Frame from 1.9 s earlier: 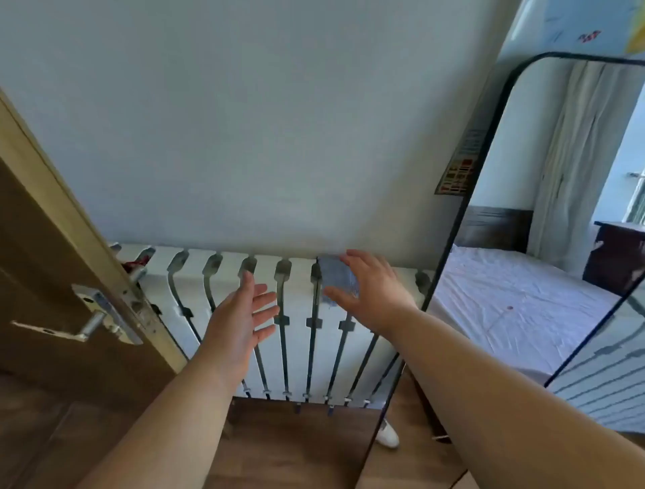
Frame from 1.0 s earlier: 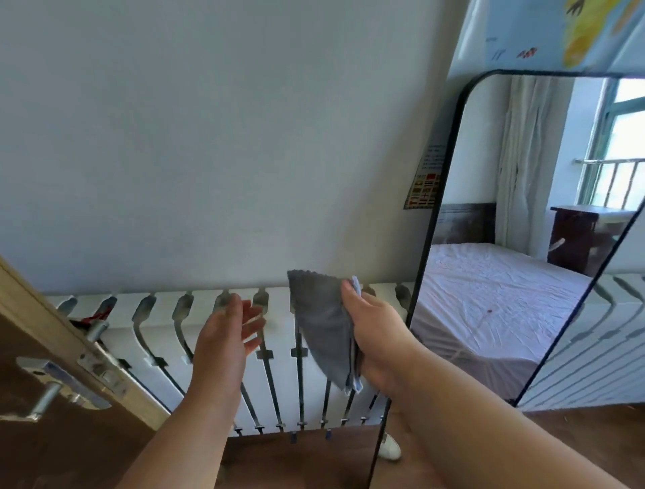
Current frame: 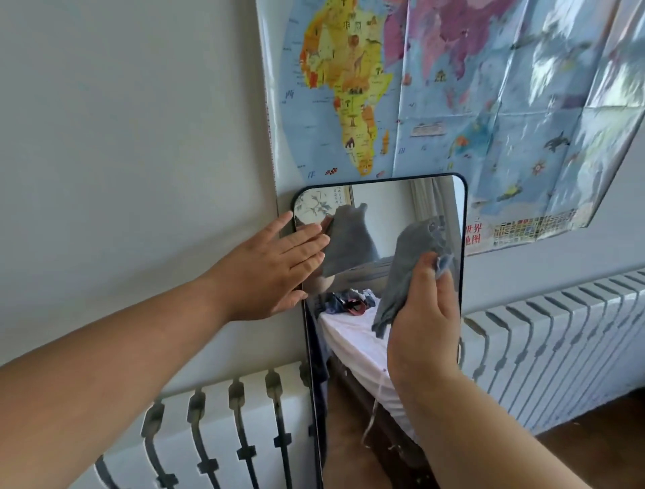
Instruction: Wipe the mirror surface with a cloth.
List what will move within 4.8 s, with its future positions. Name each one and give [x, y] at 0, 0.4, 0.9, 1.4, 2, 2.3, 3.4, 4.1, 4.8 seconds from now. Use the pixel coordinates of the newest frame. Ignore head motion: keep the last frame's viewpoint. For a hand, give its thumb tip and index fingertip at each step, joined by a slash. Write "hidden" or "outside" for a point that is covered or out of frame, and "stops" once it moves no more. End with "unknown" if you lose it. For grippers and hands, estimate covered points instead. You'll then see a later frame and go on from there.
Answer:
blue-gray cloth: [411, 264] [347, 282] [394, 300] [374, 255] [423, 255] [429, 267] [412, 300] [388, 315] [368, 328]
left hand: [305, 288]/[319, 246] [308, 273]/[319, 242] [313, 273]/[325, 241] [312, 273]/[324, 241] [320, 274]/[329, 242] [327, 276]/[331, 245] [323, 273]/[332, 248] stops
right hand: [424, 257]/[402, 253] [345, 302]/[354, 262] [429, 283]/[413, 280] [349, 281]/[363, 243] [395, 269]/[410, 239] [397, 284]/[417, 252] [388, 323]/[399, 287] [359, 333]/[378, 299] [339, 352]/[355, 316]

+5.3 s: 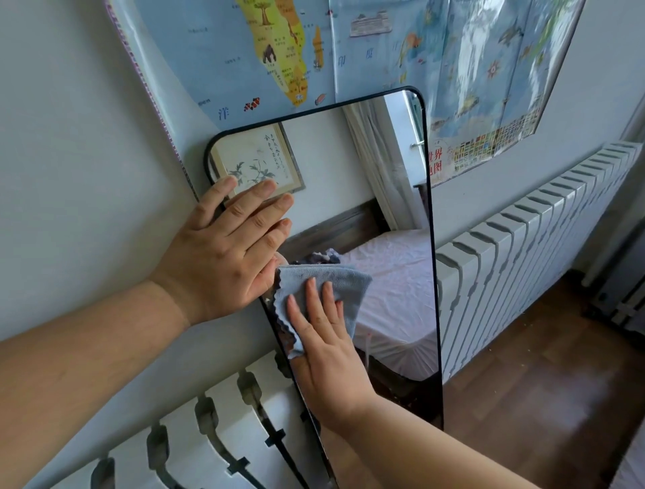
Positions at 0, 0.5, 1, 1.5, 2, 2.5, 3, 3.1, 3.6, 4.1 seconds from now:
blue-gray cloth: [321, 300] [342, 325] [347, 352] [426, 302] [393, 333] [328, 363] [377, 334] [334, 349] [394, 364] [391, 378]
left hand: [273, 247]/[278, 212] [273, 247]/[277, 214] [298, 278]/[312, 251] [299, 276]/[311, 254] [298, 279]/[311, 254] [297, 280]/[310, 255] [298, 277]/[311, 252] [298, 278]/[311, 253] [305, 293]/[315, 272] [310, 337]/[317, 317]
right hand: [295, 342]/[297, 293] [311, 359]/[320, 311] [324, 393]/[326, 348] [399, 314]/[417, 285] [364, 350]/[390, 314] [307, 408]/[309, 354] [346, 365]/[363, 320] [307, 393]/[313, 340] [374, 373]/[393, 349] [375, 379]/[396, 365]

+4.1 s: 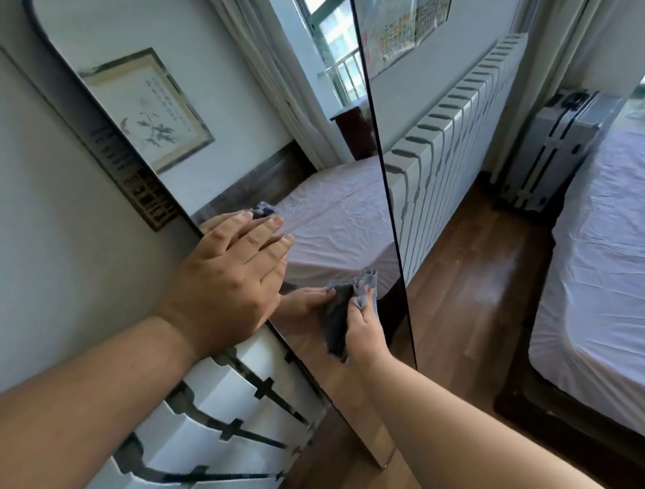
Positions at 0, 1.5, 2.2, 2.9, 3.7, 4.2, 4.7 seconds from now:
blue-gray cloth: [364, 294] [347, 295] [355, 315] [367, 310] [351, 325] [360, 312] [343, 342]
left hand: [276, 270]/[277, 249] [279, 274]/[285, 257] [313, 317]/[315, 307] [307, 309]/[314, 307] [314, 305]/[318, 293] [318, 315]/[322, 294] [326, 321]/[323, 293]
right hand: [349, 300]/[366, 281] [338, 333]/[328, 296] [339, 340]/[336, 311] [347, 330]/[350, 306] [336, 345]/[334, 326] [349, 333]/[353, 306] [338, 364]/[334, 340]

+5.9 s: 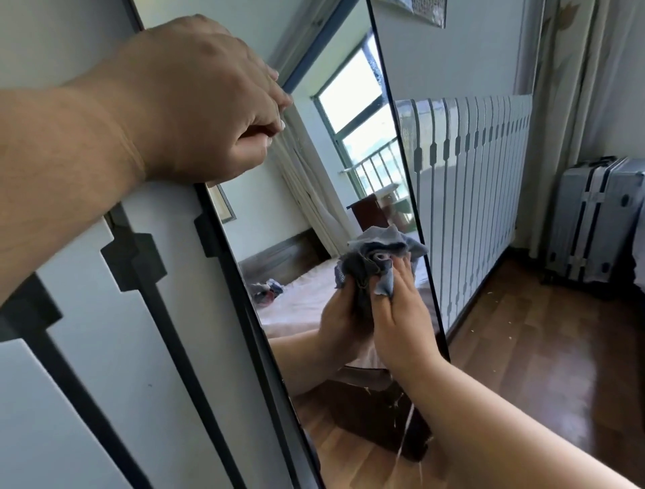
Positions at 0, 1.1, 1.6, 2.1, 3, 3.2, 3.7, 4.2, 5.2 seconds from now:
blue-gray cloth: [385, 257] [374, 351] [327, 365] [354, 389] [332, 434] [413, 393] [311, 433] [438, 414] [404, 420]
left hand: [277, 134]/[277, 127] [271, 273]/[292, 237] [271, 279]/[296, 245] [294, 309]/[314, 272] [305, 316]/[316, 290] [307, 317]/[318, 291] [306, 313]/[320, 292] [328, 352]/[342, 318] [340, 402]/[350, 362]
right hand: [375, 278]/[374, 243] [365, 393]/[356, 348] [328, 418]/[325, 352] [341, 442]/[336, 374] [330, 486]/[332, 422] [400, 420]/[417, 379] outside/[306, 420] [424, 427]/[446, 422] [380, 445]/[404, 406]

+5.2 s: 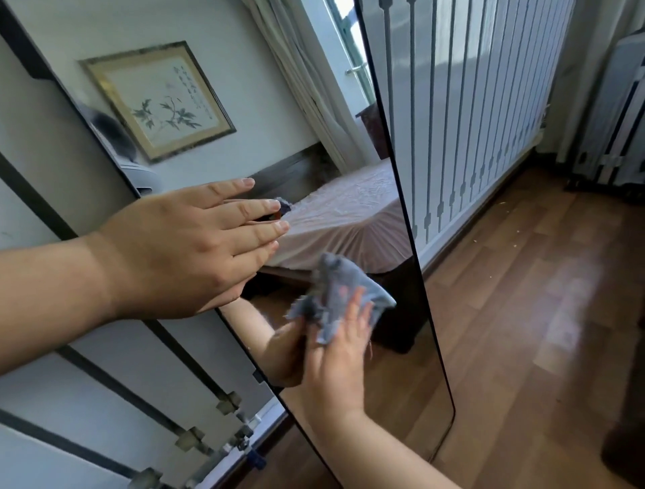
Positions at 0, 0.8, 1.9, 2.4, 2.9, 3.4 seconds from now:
blue-gray cloth: [349, 297] [344, 310] [312, 347] [375, 296] [359, 117] [376, 369]
left hand: [255, 268]/[275, 232] [258, 267]/[276, 233] [246, 256]/[277, 233] [244, 255]/[274, 232] [246, 248]/[275, 236] [242, 246]/[271, 230]
right hand: [321, 319]/[351, 284] [315, 330]/[348, 299] [293, 388]/[307, 338] [352, 308]/[385, 291] [341, 157]/[360, 115] [349, 378]/[376, 362]

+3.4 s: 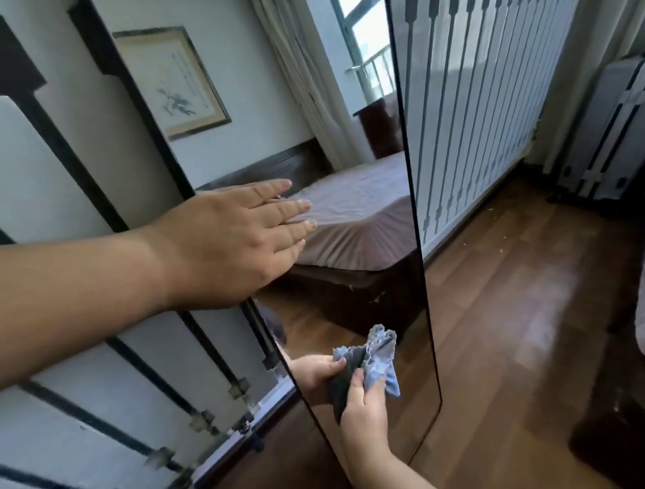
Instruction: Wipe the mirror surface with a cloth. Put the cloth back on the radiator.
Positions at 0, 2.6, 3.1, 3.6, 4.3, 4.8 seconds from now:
blue-gray cloth: [379, 361] [373, 366] [392, 221] hidden hidden outside
right hand: [354, 369]/[378, 354] [378, 362]/[378, 360] [466, 161]/[376, 167] unknown

